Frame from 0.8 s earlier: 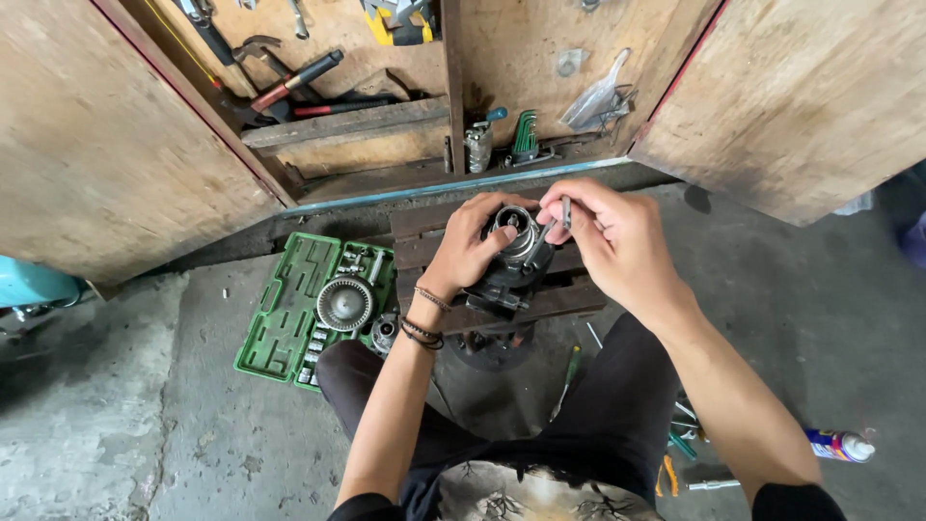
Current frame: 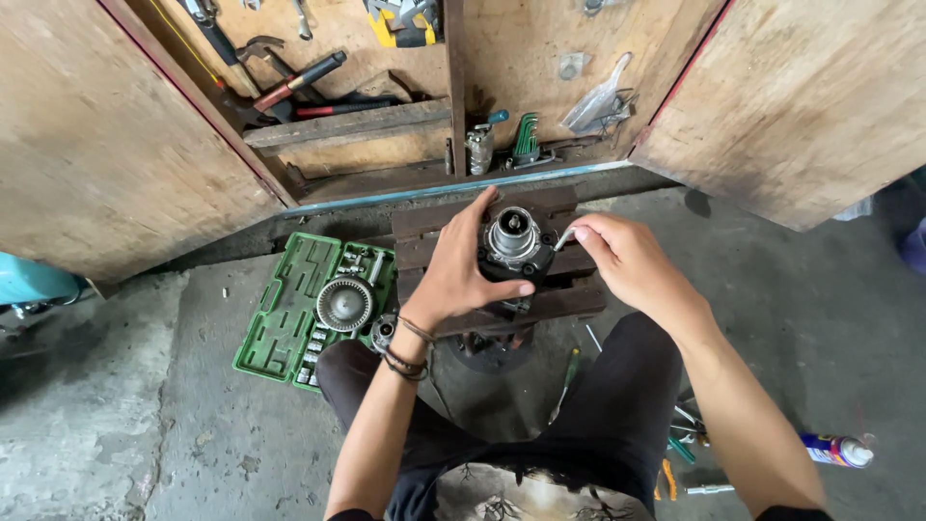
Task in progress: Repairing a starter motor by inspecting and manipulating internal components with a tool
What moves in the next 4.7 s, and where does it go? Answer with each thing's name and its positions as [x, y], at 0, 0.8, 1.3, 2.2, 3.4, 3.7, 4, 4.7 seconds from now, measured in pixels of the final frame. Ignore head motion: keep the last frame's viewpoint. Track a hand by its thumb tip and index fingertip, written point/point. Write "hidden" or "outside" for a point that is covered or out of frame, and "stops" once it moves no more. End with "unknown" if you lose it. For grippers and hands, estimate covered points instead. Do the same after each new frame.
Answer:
metal starter motor: [511, 258] [515, 259] [516, 261] [504, 264] [495, 263] [490, 260] [488, 260] [501, 251]
silver socket wrench: [570, 234] [612, 246] [609, 236] [605, 247] [597, 256] [587, 258] [581, 251] [568, 221]
left hand: [531, 295]/[492, 187] [559, 273]/[512, 225] [558, 277]/[515, 221] [562, 250]/[577, 212] [574, 252]/[538, 255] [573, 251]/[538, 258] [566, 248]/[534, 257] [545, 233]/[515, 240]
right hand: [581, 231]/[571, 229] [562, 242]/[548, 241] [557, 244]/[560, 251] [567, 252]/[561, 238] [679, 230]/[647, 247] [674, 206]/[647, 242] [649, 182]/[638, 223] [611, 140]/[621, 180]

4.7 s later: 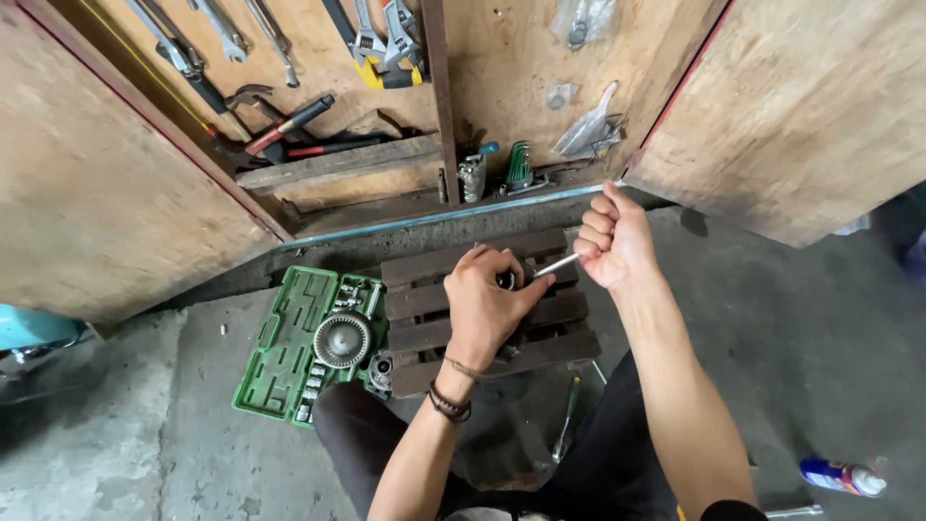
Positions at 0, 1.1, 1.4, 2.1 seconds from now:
metal starter motor: [503, 300] [519, 312] [511, 315] [503, 323]
silver socket wrench: [570, 259] [567, 248] [562, 242] [507, 252]
left hand: [548, 280]/[518, 288] [547, 290]/[532, 298] [539, 303]/[490, 260] [504, 303]/[485, 276]
right hand: [610, 179]/[622, 218] [590, 159]/[609, 199] [628, 174]/[615, 204] [554, 131]/[541, 179]

